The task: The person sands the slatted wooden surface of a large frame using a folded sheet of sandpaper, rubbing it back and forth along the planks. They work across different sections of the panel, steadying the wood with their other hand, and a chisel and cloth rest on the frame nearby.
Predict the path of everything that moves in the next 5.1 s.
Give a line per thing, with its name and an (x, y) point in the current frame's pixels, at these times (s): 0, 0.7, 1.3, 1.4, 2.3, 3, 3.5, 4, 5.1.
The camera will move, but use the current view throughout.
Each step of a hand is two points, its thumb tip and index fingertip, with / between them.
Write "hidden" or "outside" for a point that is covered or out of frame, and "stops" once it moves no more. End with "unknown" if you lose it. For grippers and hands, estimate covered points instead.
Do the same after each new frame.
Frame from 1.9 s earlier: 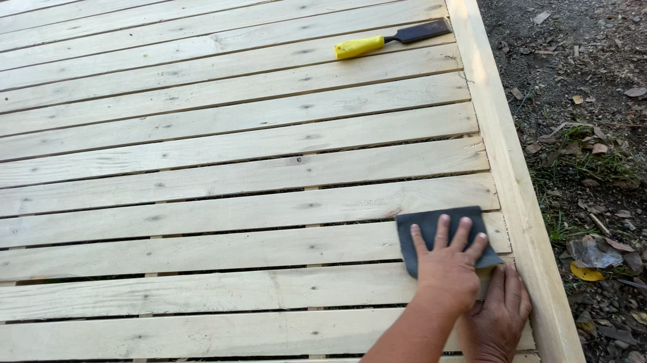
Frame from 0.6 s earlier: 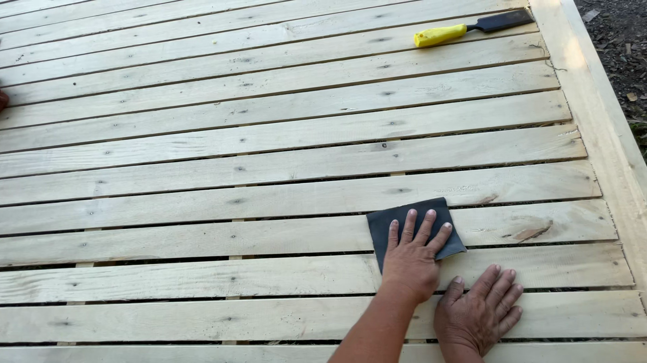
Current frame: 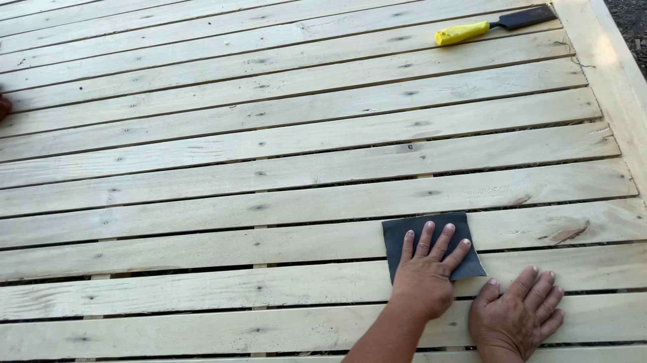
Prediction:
dark folded sandpaper sheet: (432, 248) (425, 234) (403, 257) (430, 273) (275, 277) (342, 262) (385, 258) (523, 254) (288, 270)
left hand: (429, 269)/(443, 234) (440, 252)/(450, 218) (424, 278)/(429, 237) (446, 301)/(461, 266) (306, 276)/(301, 244) (377, 262)/(367, 227) (402, 273)/(409, 232) (541, 275)/(557, 240) (315, 251)/(296, 225)
right hand: (493, 282)/(537, 268) (504, 283)/(545, 274) (507, 281)/(552, 272) (507, 282)/(550, 273) (502, 275)/(521, 245) (580, 302)/(591, 272) (562, 308)/(577, 276) (553, 303)/(576, 271) (606, 271)/(630, 251)

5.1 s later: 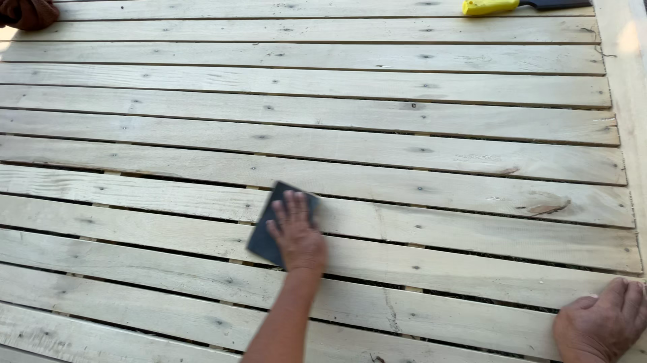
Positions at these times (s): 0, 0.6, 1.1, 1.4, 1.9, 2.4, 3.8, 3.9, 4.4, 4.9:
dark folded sandpaper sheet: (282, 225) (228, 224) (218, 223) (343, 242) (311, 235) (317, 239) (431, 255) (403, 251) (429, 257) (371, 242)
left hand: (311, 213)/(298, 185) (256, 210)/(238, 188) (248, 226)/(239, 196) (344, 261)/(366, 240) (312, 253)/(325, 258) (318, 261)/(330, 263) (440, 283)/(447, 281) (408, 274)/(415, 274) (434, 282)/(443, 280) (376, 261)/(385, 264)
right hand: (592, 286)/(621, 271) (439, 265)/(485, 255) (464, 271)/(511, 260) (472, 273)/(519, 263) (468, 279)/(515, 269) (459, 282)/(505, 272) (432, 286)/(487, 270) (444, 285)/(483, 269) (434, 288)/(479, 274) (434, 283)/(463, 263)

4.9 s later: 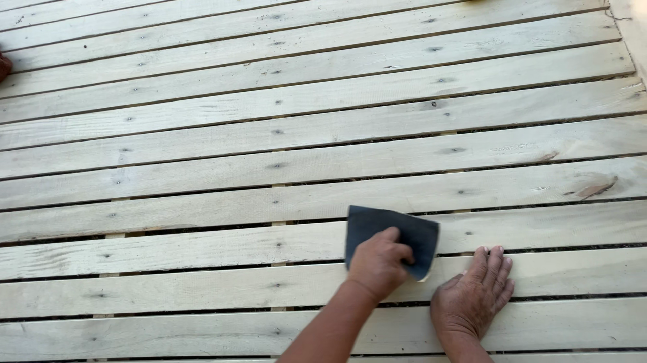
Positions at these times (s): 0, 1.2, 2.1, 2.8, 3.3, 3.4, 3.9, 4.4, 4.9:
dark folded sandpaper sheet: (390, 242) (482, 243) (340, 234) (321, 238) (403, 238) (349, 243) (409, 239) (270, 250) (225, 259)
left hand: (400, 261)/(409, 262) (501, 265)/(508, 264) (341, 255)/(355, 255) (326, 254)/(338, 256) (413, 263)/(420, 263) (356, 263)/(364, 265) (423, 267)/(427, 266) (274, 268)/(283, 269) (231, 277)/(242, 277)
right hand: (460, 271)/(486, 245) (556, 292)/(585, 263) (415, 260)/(446, 241) (452, 256)/(492, 239) (441, 268)/(489, 249) (448, 266)/(487, 251) (457, 263)/(495, 248) (448, 261)/(481, 248) (380, 279)/(413, 260)

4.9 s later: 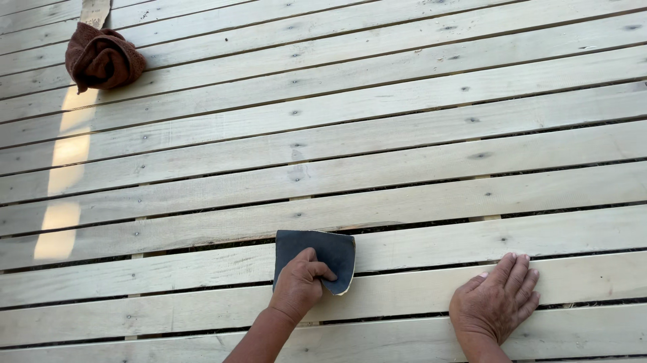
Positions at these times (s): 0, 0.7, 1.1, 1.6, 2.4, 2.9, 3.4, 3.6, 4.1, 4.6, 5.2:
dark folded sandpaper sheet: (313, 261) (308, 265) (398, 251) (424, 247) (389, 245) (381, 243) (255, 264) (356, 252) (279, 258) (227, 267) (234, 268)
left hand: (321, 280)/(334, 279) (315, 284)/(329, 282) (408, 278)/(416, 275) (436, 271)/(443, 270) (395, 265)/(406, 268) (388, 267)/(395, 265) (262, 281)/(272, 282) (363, 275)/(371, 275) (285, 277)/(294, 278) (238, 285)/(248, 285) (236, 288)/(249, 288)
right hand: (481, 276)/(517, 255) (488, 279)/(525, 255) (492, 276)/(528, 254) (490, 274)/(528, 253) (515, 266)/(551, 246) (432, 268)/(466, 247) (407, 276)/(441, 257) (418, 273)/(451, 255) (426, 272)/(458, 256) (427, 276)/(459, 254) (422, 278)/(455, 258)

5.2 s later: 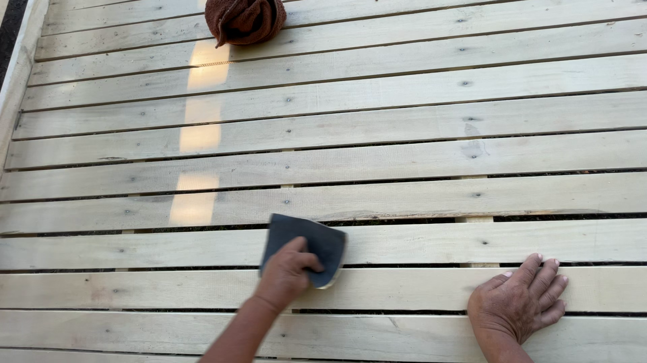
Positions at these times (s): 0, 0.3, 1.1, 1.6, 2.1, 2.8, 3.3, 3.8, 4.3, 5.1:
dark folded sandpaper sheet: (302, 250) (415, 247) (407, 251) (442, 248) (369, 230) (348, 222) (193, 241) (264, 225) (318, 232) (218, 245)
left hand: (304, 270)/(319, 272) (424, 269)/(432, 271) (414, 272)/(424, 273) (448, 274)/(457, 275) (384, 245)/(397, 239) (363, 233)/(376, 223) (218, 234)/(219, 226) (278, 243)/(289, 228) (319, 251)/(328, 252) (235, 265)/(242, 266)
right hand: (501, 277)/(541, 258) (500, 277)/(539, 258) (498, 280)/(538, 260) (492, 278)/(530, 259) (490, 278)/(529, 257) (508, 268)/(544, 251) (531, 252)/(565, 240) (458, 249)/(483, 221) (388, 257)/(407, 229) (410, 271)/(430, 240)

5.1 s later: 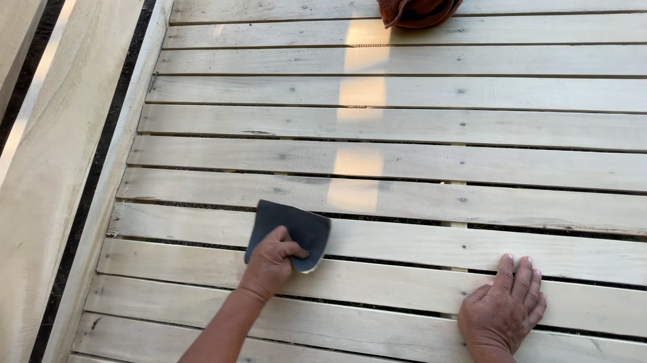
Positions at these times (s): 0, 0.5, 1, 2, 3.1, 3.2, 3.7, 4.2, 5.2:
dark folded sandpaper sheet: (287, 235) (375, 238) (424, 233) (191, 224) (228, 251) (180, 259) (243, 264) (253, 273) (327, 269)
left hand: (302, 257)/(310, 260) (377, 258)/(387, 259) (425, 259)/(438, 259) (215, 219)/(215, 209) (250, 266)/(257, 250) (210, 258)/(211, 243) (250, 285)/(263, 274) (265, 296)/(267, 289) (329, 298)/(329, 305)
right hand: (485, 285)/(511, 256) (496, 280)/(520, 252) (504, 275)/(527, 247) (405, 248)/(436, 224) (428, 247)/(457, 224) (427, 247)/(456, 223) (430, 244)/(458, 220) (440, 246)/(467, 221) (438, 244)/(466, 219)

